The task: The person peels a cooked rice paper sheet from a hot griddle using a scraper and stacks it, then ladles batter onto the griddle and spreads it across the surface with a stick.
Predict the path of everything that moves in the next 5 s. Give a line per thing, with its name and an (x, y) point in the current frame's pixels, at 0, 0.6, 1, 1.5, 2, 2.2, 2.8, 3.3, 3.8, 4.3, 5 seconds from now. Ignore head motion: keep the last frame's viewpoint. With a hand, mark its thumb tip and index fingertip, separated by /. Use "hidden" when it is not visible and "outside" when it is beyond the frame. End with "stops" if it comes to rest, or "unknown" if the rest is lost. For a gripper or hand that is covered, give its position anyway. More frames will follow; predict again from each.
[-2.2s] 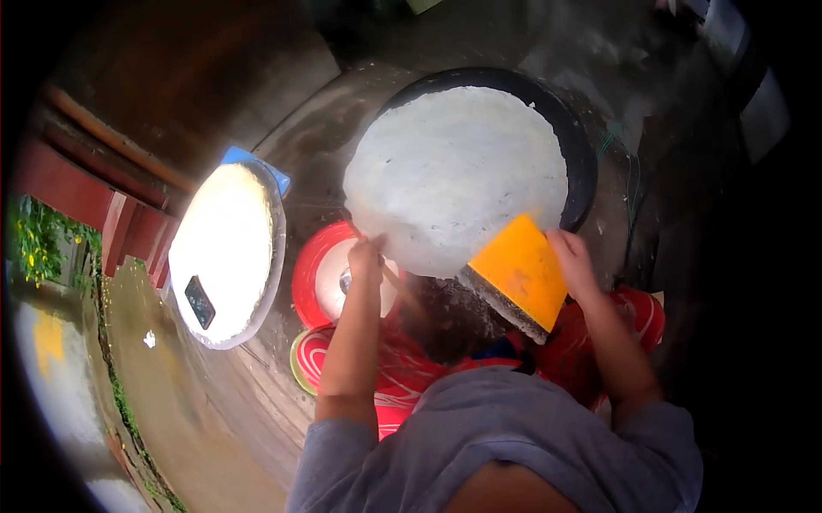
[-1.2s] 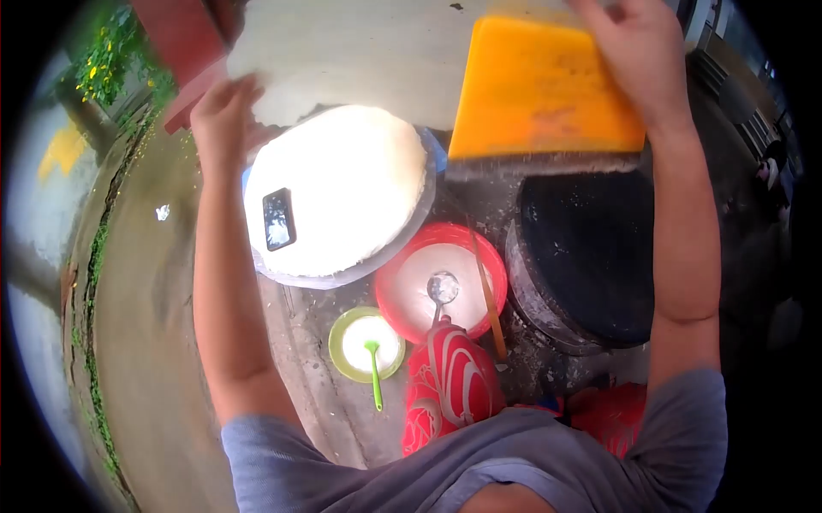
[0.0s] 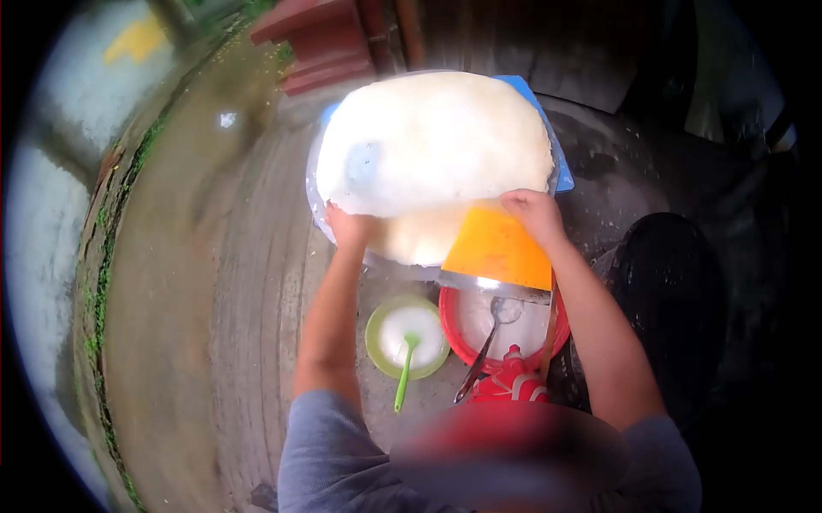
orange scraper: (501, 250) (531, 208) (501, 195) stops
black smartphone: (362, 167) (302, 212) (360, 172) (363, 182) stops
long wooden spreading stick: (552, 323) (552, 323) (552, 323) (550, 316) (689, 337) (693, 360) (672, 404) (541, 398) (454, 352) (458, 349) (579, 370)
green plastic spoon: (406, 369) (406, 369) (406, 369) (406, 369) (406, 369) (406, 369) (406, 369) (414, 363) (418, 367) (421, 353) (436, 379)
left hand: (378, 205)/(349, 182) (321, 238)/(310, 235) (378, 200)/(343, 198) (411, 338)/(400, 315) (438, 384)/(438, 365) (453, 391)/(454, 374) (454, 400)/(456, 386) (421, 390)/(406, 375) (406, 398)/(407, 402) (411, 382)/(410, 383) (481, 359)/(489, 370)
right hand: (507, 203)/(505, 197) (556, 198)/(544, 208) (531, 215)/(528, 211) (536, 371)/(545, 368) (659, 392)/(682, 372) (657, 402)/(679, 382) (632, 444)/(656, 432) (600, 464)/(605, 441) (484, 370)/(480, 363) (494, 368)/(491, 364) (640, 420)/(633, 402)

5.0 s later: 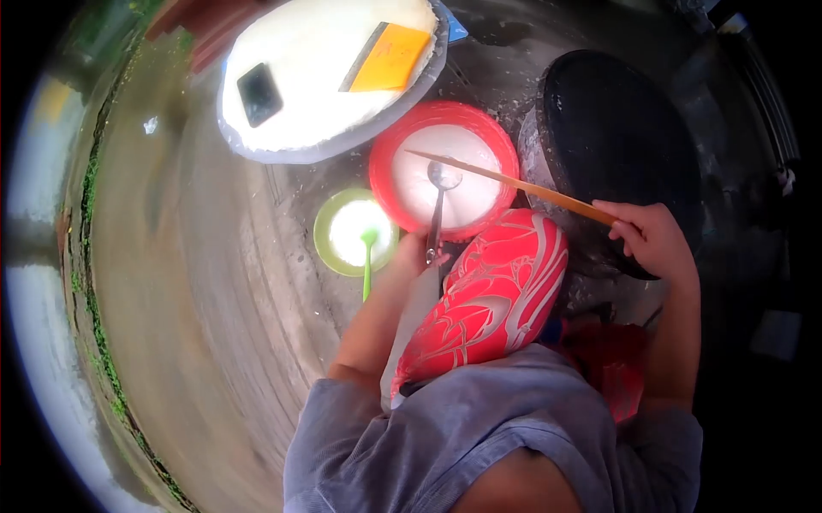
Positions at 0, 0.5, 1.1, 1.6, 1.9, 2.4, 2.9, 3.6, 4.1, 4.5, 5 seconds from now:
long wooden spreading stick: (520, 185) (611, 178) (602, 185) (597, 187) (609, 181) (619, 184) (626, 198) (605, 201) (645, 182) (648, 153) (637, 151)
metal ladle: (438, 209) (440, 190) (424, 198) (403, 188) (444, 202) (428, 200) (439, 170) (433, 168) (556, 76) (556, 114) (558, 116)
left hand: (427, 224)/(441, 235) (432, 224)/(427, 222) (420, 223)/(411, 227) (394, 209)/(388, 215) (439, 225)/(436, 228) (421, 228)/(432, 234) (431, 211)/(447, 215) (423, 215)/(442, 221) (576, 96)/(586, 103) (575, 130)/(578, 134) (576, 137)/(580, 135)
right hand: (620, 224)/(600, 202) (656, 280)/(653, 259) (649, 279)/(647, 257) (648, 277)/(645, 254) (652, 275)/(650, 253) (653, 276)/(649, 260) (647, 293)/(646, 282) (623, 287)/(622, 269) (644, 264)/(654, 241) (643, 225)/(652, 200) (635, 214)/(639, 192)

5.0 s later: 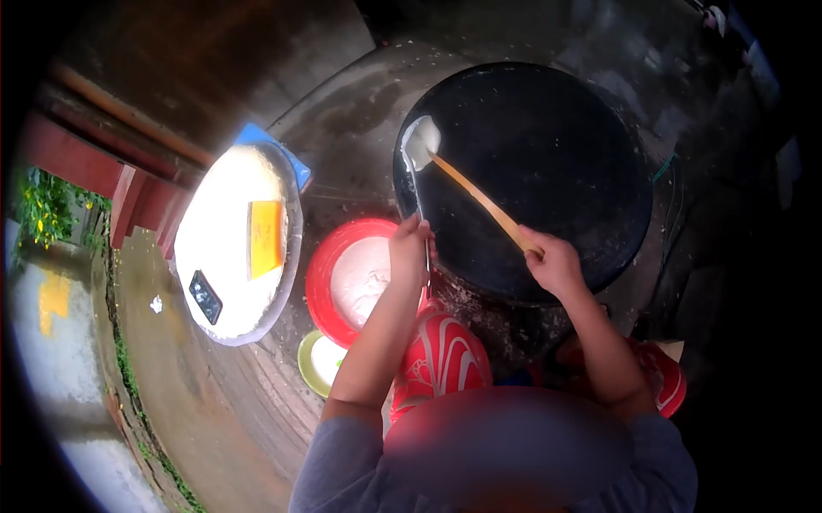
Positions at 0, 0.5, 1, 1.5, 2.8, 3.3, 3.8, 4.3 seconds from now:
long wooden spreading stick: (482, 199) (463, 194) (467, 141) (461, 149) (514, 131) (545, 100) (571, 133) (597, 122)
metal ladle: (417, 196) (384, 108) (359, 215) (366, 303) (369, 303) (374, 300) (369, 303) (356, 299)
left hand: (425, 222)/(430, 214) (378, 128)/(402, 115) (351, 252)/(372, 238) (364, 328)/(375, 316) (366, 325)/(378, 315) (367, 326)/(382, 317) (365, 323)/(378, 315) (350, 318)/(364, 309)
right hand: (529, 251)/(523, 226) (537, 235)/(517, 214) (518, 188)/(507, 161) (505, 196)/(499, 173) (534, 180)/(538, 151) (558, 147)/(561, 129) (568, 180)/(583, 153) (610, 193)/(610, 177)

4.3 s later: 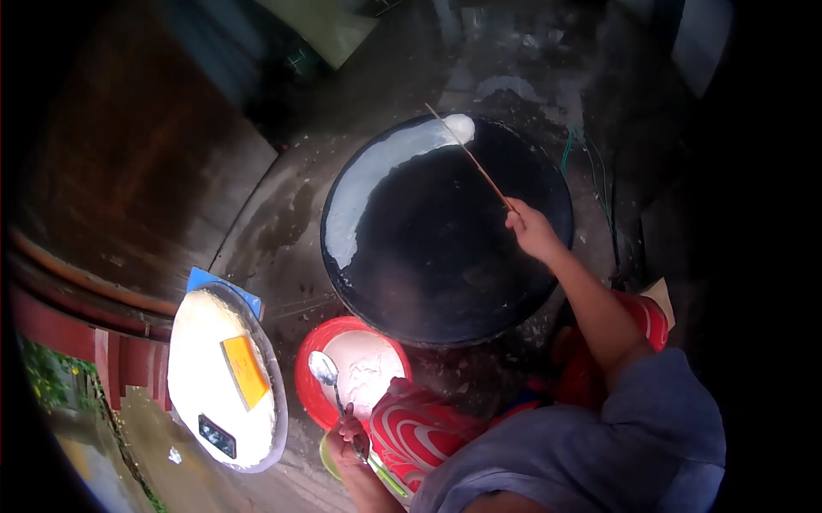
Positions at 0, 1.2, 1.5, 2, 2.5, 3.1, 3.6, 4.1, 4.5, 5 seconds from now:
long wooden spreading stick: (473, 159) (501, 161) (447, 177) (429, 220) (441, 220) (428, 271) (454, 336) (367, 325) (382, 328) (413, 363)
metal ladle: (338, 399) (333, 395) (335, 391) (335, 395) (333, 399) (331, 405) (329, 415) (325, 421) (323, 425) (326, 428)
left hand: (340, 416)/(349, 405) (334, 406)/(346, 398) (337, 408)/(349, 398) (336, 410)/(349, 401) (334, 413)/(347, 404) (333, 419)/(346, 411) (329, 429)/(343, 420) (326, 435)/(339, 426) stops
right hand: (511, 215)/(506, 200) (524, 191)/(518, 182) (473, 199)/(466, 192) (467, 224)/(457, 218) (469, 240)/(459, 234) (479, 275)/(467, 269) (503, 372)/(494, 354) (385, 354)/(378, 324) (394, 362)/(391, 331) (421, 400)/(424, 365)

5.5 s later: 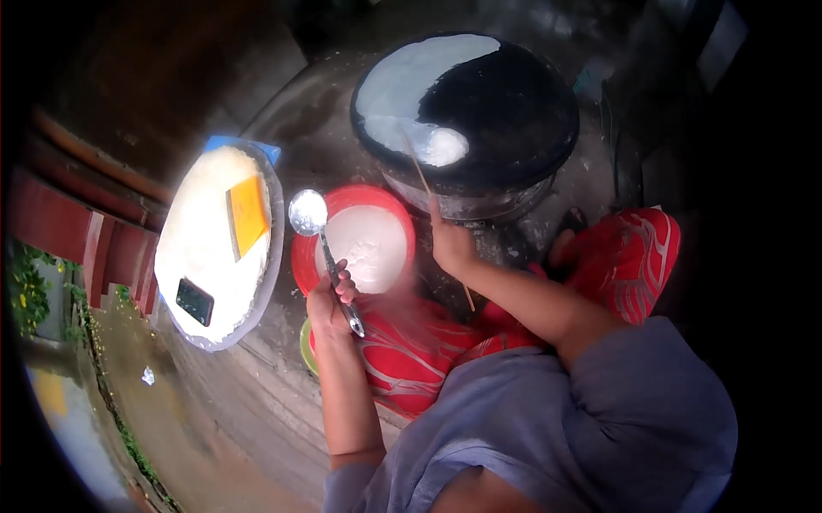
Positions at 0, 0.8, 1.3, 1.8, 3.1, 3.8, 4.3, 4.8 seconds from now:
long wooden spreading stick: (426, 187) (505, 159) (549, 140) (559, 118) (542, 58) (541, 60) (515, 70) (508, 72)
metal ladle: (327, 256) (337, 249) (338, 247) (344, 234) (343, 215) (351, 203) (356, 212) (353, 214)
left hand: (324, 269)/(342, 261) (334, 260)/(350, 254) (335, 257)/(349, 251) (339, 241)/(353, 237) (334, 226)/(351, 221) (344, 218)/(362, 214) (347, 228)/(366, 222) (346, 232)/(365, 226)
right hand: (443, 235)/(442, 195) (538, 219)/(527, 184) (578, 188)/(572, 164) (582, 156)/(578, 142) (570, 79)/(558, 66) (562, 74)/(555, 67) (536, 86)/(526, 79) (531, 90)/(523, 83)

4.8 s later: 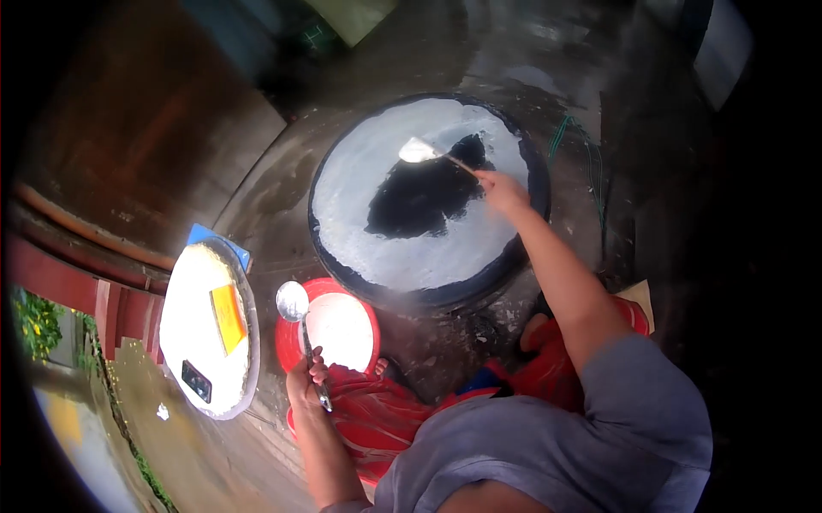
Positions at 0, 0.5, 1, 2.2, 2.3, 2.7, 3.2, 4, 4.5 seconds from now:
long wooden spreading stick: (459, 163) (441, 190) (419, 222) (455, 209) (472, 190) (499, 180) (516, 188) (462, 231) (464, 256)
right hand: (485, 183)/(477, 173) (470, 209)/(464, 203) (465, 228)/(454, 223) (491, 244)/(483, 229) (504, 230)/(498, 214) (527, 221)/(524, 206) (544, 202)/(537, 194) (496, 248)/(488, 239) (500, 265)/(489, 254)

